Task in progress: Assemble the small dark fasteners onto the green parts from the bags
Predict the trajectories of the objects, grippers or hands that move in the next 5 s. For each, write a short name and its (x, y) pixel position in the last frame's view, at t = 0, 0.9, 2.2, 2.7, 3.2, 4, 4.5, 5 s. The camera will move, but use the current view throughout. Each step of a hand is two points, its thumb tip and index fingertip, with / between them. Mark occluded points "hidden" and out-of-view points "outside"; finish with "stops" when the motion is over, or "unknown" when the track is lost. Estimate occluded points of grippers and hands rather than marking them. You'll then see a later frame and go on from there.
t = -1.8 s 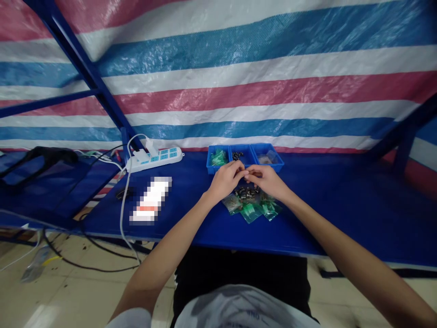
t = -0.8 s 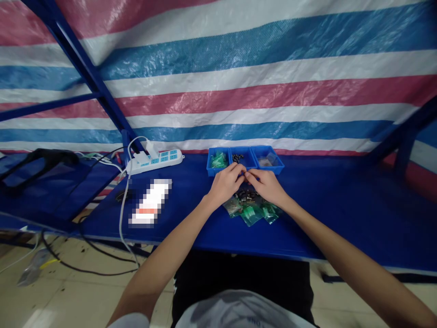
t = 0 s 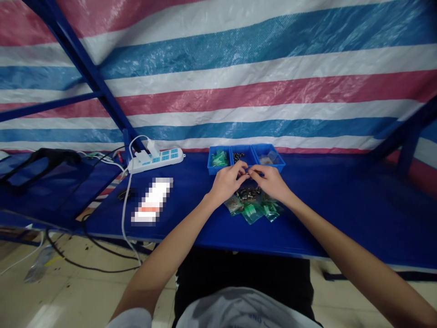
left hand: (248, 176)/(248, 170) (248, 176)/(247, 175) (239, 169)/(242, 169) (244, 178)/(246, 179) (246, 181)/(246, 180) (247, 173)/(247, 172) (246, 173)/(247, 172) (248, 174)/(246, 177)
right hand: (249, 171)/(247, 177) (248, 170)/(248, 181) (256, 160)/(254, 153) (259, 189)/(257, 190) (253, 177)/(252, 180) (247, 175)/(245, 178) (248, 171)/(248, 173) (252, 170)/(245, 171)

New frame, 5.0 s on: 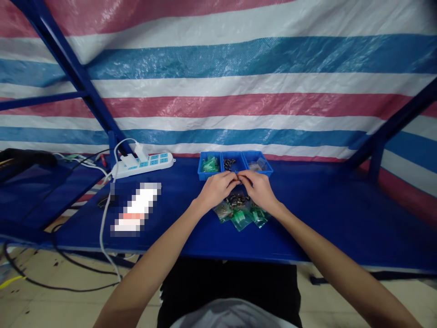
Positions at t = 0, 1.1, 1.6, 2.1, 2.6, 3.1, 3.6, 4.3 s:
small clear plastic bag of parts: hidden hidden hidden hidden hidden hidden (224, 201) (236, 178)
left hand: (238, 181)/(236, 183) (234, 176)/(238, 174) (234, 178)/(236, 180) (237, 184)/(233, 188) (228, 178)/(230, 180) (233, 199)/(225, 198) (226, 203)/(223, 202) (232, 182)/(239, 174)
right hand: (241, 176)/(235, 178) (236, 180)/(235, 186) (237, 176)/(239, 177) (238, 181)/(238, 183) (240, 176)/(241, 177) (239, 186)/(237, 185) (233, 192)/(232, 194) (238, 177)/(239, 176)

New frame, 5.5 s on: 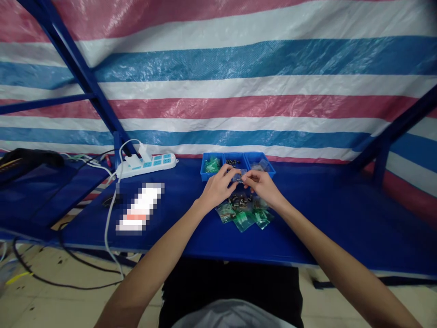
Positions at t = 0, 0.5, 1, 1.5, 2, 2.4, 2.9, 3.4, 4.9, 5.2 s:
small clear plastic bag of parts: (239, 178) (237, 179) (241, 179) (241, 179) (241, 178) (257, 164) hidden hidden hidden hidden
left hand: (236, 182)/(240, 175) (236, 176)/(237, 177) (239, 185)/(240, 177) (241, 183)/(239, 185) (237, 179)/(240, 177) (235, 178)/(237, 175) (236, 188)/(238, 187) stops
right hand: (241, 178)/(243, 183) (240, 180)/(239, 178) (243, 177)/(244, 184) (247, 171)/(243, 176) (244, 179)/(240, 178) (261, 162)/(258, 164) (250, 182)/(247, 182) (252, 196)/(252, 198) (240, 184)/(242, 186) (239, 183)/(240, 186)

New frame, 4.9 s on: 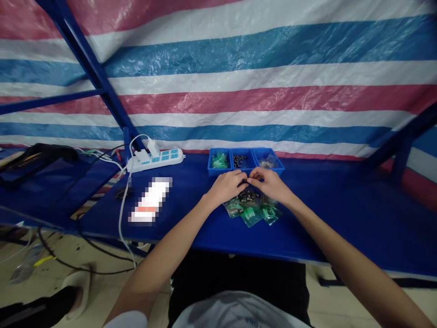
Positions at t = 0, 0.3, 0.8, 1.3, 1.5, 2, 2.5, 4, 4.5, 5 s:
left hand: (247, 184)/(245, 183) (246, 180)/(244, 182) (249, 181)/(246, 180) (249, 178)/(246, 179) (248, 177)/(246, 175) (249, 178)/(248, 175) (247, 173)/(249, 174) (246, 173)/(250, 171) (240, 170)/(244, 167) (239, 186)/(240, 186)
right hand: (247, 179)/(250, 181) (247, 178)/(248, 181) (250, 175)/(250, 184) (250, 174)/(248, 181) (249, 174)/(248, 183) (249, 172)/(250, 182) (247, 178)/(246, 182) (249, 171)/(252, 172) (255, 162)/(254, 157) (246, 190)/(243, 188)

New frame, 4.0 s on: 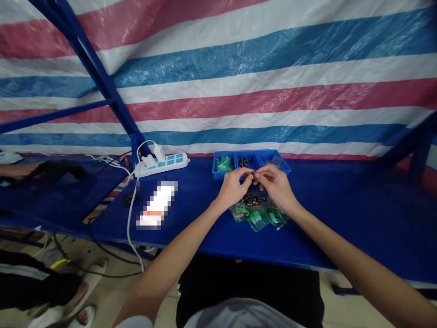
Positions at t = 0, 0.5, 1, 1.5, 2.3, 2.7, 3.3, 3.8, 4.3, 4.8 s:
small dark fastener: hidden hidden hidden hidden (250, 191) (251, 186) (252, 177) stops
left hand: (252, 176)/(256, 174) (245, 173)/(250, 170) (245, 189)/(246, 189) (250, 199)/(245, 199) (249, 197)/(250, 195) (254, 185)/(249, 183) (249, 178)/(254, 177) (251, 178)/(254, 174) (252, 175)/(253, 181) (254, 181)/(254, 187)
right hand: (254, 174)/(257, 175) (261, 165)/(259, 159) (252, 193)/(249, 191) (253, 195)/(253, 197) (253, 190)/(253, 195) (252, 191)/(251, 191) (252, 180)/(253, 181) (255, 178)/(252, 180) (254, 177)/(254, 176) (254, 177)/(254, 176)

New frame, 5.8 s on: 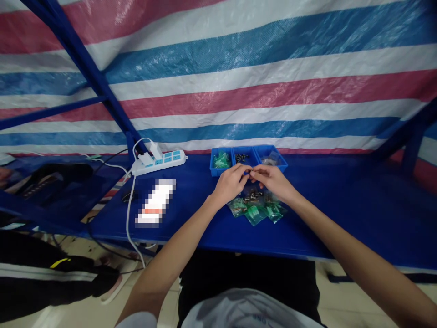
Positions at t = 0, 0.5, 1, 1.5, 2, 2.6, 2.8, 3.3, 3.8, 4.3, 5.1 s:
small dark fastener: hidden hidden hidden hidden hidden hidden hidden (246, 190) (247, 181) (246, 175) (249, 174)
left hand: (248, 174)/(253, 171) (248, 170)/(251, 172) (247, 171)/(251, 171) (253, 175)/(250, 178) (240, 168)/(245, 163) (241, 187)/(243, 187) (240, 188)/(243, 187) (244, 195)/(242, 192) (248, 179)/(246, 181) (249, 170)/(245, 176) (252, 176)/(246, 177)
right hand: (249, 173)/(248, 176) (250, 174)/(249, 177) (250, 172)/(251, 172) (253, 171)/(254, 174) (255, 163)/(255, 152) (246, 189)/(247, 190) (246, 189)/(247, 191) (250, 192)/(249, 192) (247, 186)/(247, 184) (245, 178)/(247, 178) (251, 173)/(249, 180)

